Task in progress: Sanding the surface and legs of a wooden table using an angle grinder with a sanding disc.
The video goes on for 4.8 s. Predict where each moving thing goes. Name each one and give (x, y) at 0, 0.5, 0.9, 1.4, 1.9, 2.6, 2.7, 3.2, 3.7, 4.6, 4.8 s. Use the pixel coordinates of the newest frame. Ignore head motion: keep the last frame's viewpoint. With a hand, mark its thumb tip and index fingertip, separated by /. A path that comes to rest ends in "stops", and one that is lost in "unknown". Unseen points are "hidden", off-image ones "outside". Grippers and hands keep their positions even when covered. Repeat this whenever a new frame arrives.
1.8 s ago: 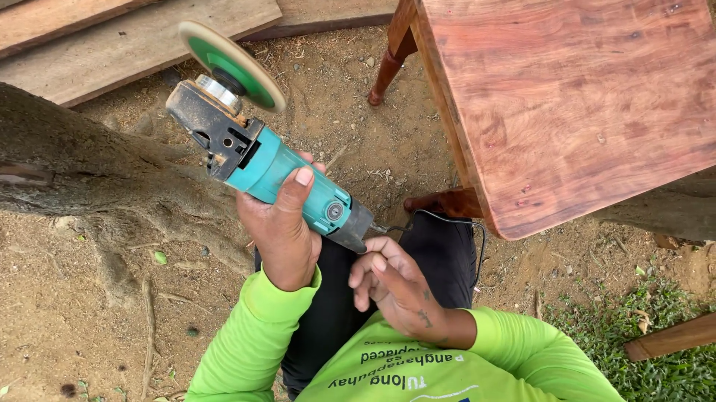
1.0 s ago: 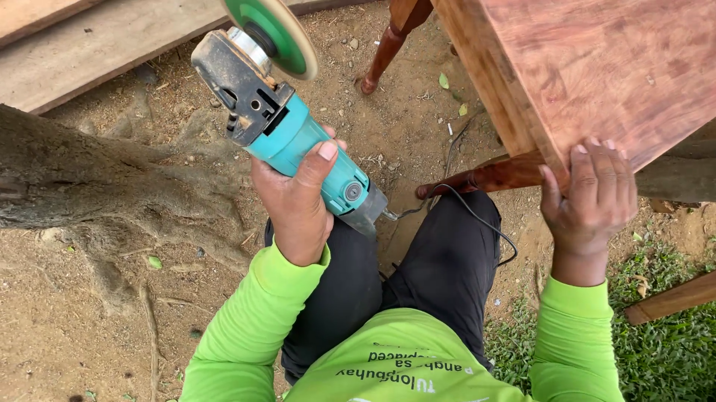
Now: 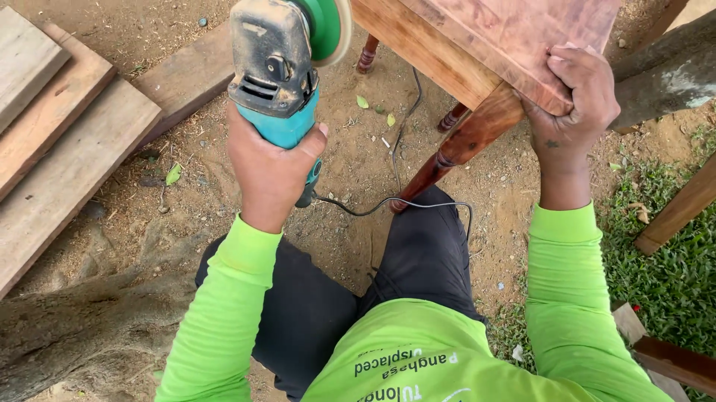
teal angle grinder with sanding disc: (280, 89) (289, 33) (297, 37) (302, 46) (303, 48) (301, 49) (301, 49) (306, 51) (341, 67) (342, 69) (368, 85)
reddish wooden table with turned legs: (503, 45) (489, 20) (489, 30) (490, 40) (492, 47) (491, 56) (490, 54) (489, 55) (487, 45) (493, 44) (495, 42)
left hand: (324, 126)/(274, 89) (323, 67)/(276, 32) (330, 74)/(287, 37) (334, 81)/(286, 43) (334, 84)/(291, 44) (334, 83)/(293, 44) (334, 83)/(295, 44) (337, 84)/(297, 45) (361, 103)/(322, 57) (367, 108)/(330, 66) (381, 118)/(345, 69)
right hand: (511, 84)/(551, 62) (515, 93)/(563, 76) (520, 109)/(581, 89) (519, 116)/(583, 96) (512, 119)/(579, 101) (525, 118)/(579, 107) (515, 123)/(580, 110) (511, 127)/(577, 112) (506, 120)/(571, 105) (513, 113)/(567, 105) (511, 114)/(567, 105)

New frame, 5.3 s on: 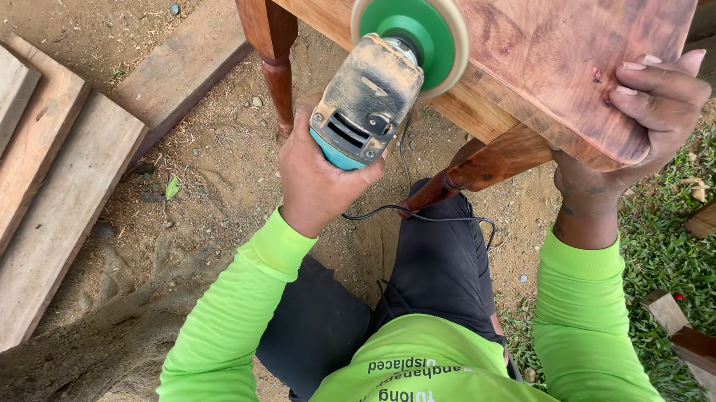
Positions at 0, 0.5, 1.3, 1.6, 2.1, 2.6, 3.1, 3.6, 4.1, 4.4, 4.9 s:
teal angle grinder with sanding disc: (364, 109) (345, 100) (380, 117) (307, 96) (189, 60) (137, 41) (160, 40) (170, 45) (187, 50) (199, 47) (194, 53)
reddish wooden table with turned legs: (515, 56) (512, 54) (520, 50) (517, 47) outside outside outside outside outside outside outside
left hand: (381, 149)/(329, 92) (373, 140)/(320, 87) (393, 157)/(342, 98) (351, 140)/(298, 92) (238, 85)/(183, 67) (198, 69)/(131, 52) (211, 65)/(137, 42) (221, 69)/(136, 40) (236, 76)/(166, 52) (245, 83)/(171, 51) (243, 84)/(172, 53)
right hand: (543, 113)/(618, 100) (533, 111)/(614, 103) (559, 97)/(624, 86) (539, 108)/(620, 95) (581, 91)/(675, 70) (607, 92)/(710, 37) (597, 112)/(712, 57) (585, 121)/(706, 61) (591, 111)/(710, 60) (581, 124)/(692, 64) (613, 67)/(693, 60)

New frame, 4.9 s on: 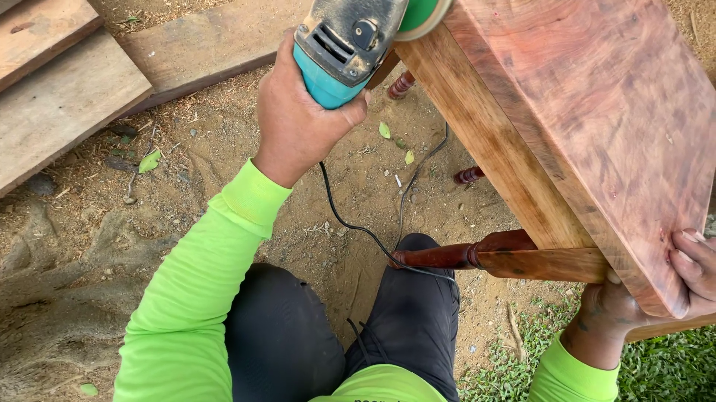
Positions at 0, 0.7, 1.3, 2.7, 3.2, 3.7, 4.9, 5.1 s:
teal angle grinder with sanding disc: (347, 47) (386, 70) (293, 7) (303, 1) outside outside (374, 51) (406, 86)
reddish wooden table with turned legs: (568, 132) (578, 132) (562, 124) (563, 114) (567, 107) (564, 112) (568, 144) (570, 150)
left hand: (368, 98)/(326, 33) (391, 120)/(356, 50) (328, 27)/outside (338, 35)/outside (352, 50)/outside (339, 18)/outside (390, 109)/(358, 48) (408, 141)/(381, 83)
right hand: (641, 244)/(683, 263) (618, 246)/(678, 246) (619, 257)/(679, 256) (627, 248)/(691, 253) (625, 244)/(692, 245) (619, 245)/(686, 250) (616, 242)/(654, 254) (588, 238)/(643, 253)

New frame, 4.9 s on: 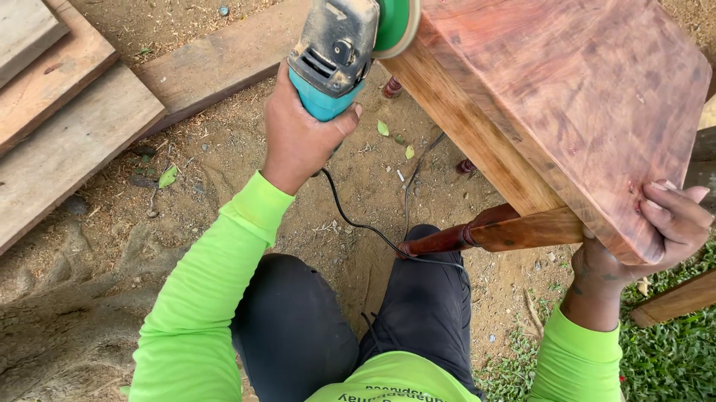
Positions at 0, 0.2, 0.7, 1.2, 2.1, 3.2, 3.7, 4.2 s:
teal angle grinder with sanding disc: (333, 58) (369, 85) (431, 161) (353, 111) (423, 137) (455, 178) stops
reddish wooden table with turned legs: (548, 112) (550, 118) (560, 131) (561, 136) (556, 146) (565, 161) stops
left hand: (359, 109)/(319, 59) (381, 136)/(346, 86) (421, 204)/(403, 138) (385, 159)/(350, 118) (440, 184)/(409, 140) (462, 217)/(437, 165) (468, 226)/(444, 172) (472, 227)/(443, 175)
right hand: (611, 204)/(655, 211) (580, 205)/(642, 213) (582, 207)/(630, 197) (564, 204)/(616, 190) (564, 206)/(617, 187) (558, 202)/(615, 189) (553, 202)/(617, 184) (545, 193)/(612, 176)

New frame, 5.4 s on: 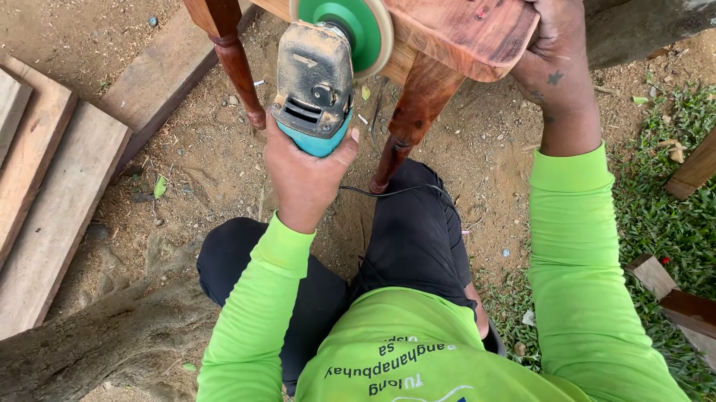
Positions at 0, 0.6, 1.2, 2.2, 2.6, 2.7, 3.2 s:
teal angle grinder with sanding disc: (315, 92) (352, 107) (386, 115) (310, 196) (328, 210) (320, 207) (276, 202)
reddish wooden table with turned legs: (431, 27) (446, 29) (344, 19) (387, 48) (367, 66) (357, 63) (320, 52)
left hand: (357, 132)/(309, 99) (385, 142)/(335, 106) (406, 152)/(349, 106) (352, 223)/(320, 195) (367, 233)/(328, 212) (363, 229)/(327, 212) (326, 217)/(278, 203)
right hand: (483, 39)/(496, 8) (469, 39)/(483, 14) (474, 31)/(477, 17) (440, 52)/(454, 25) (415, 63)/(423, 25) unknown

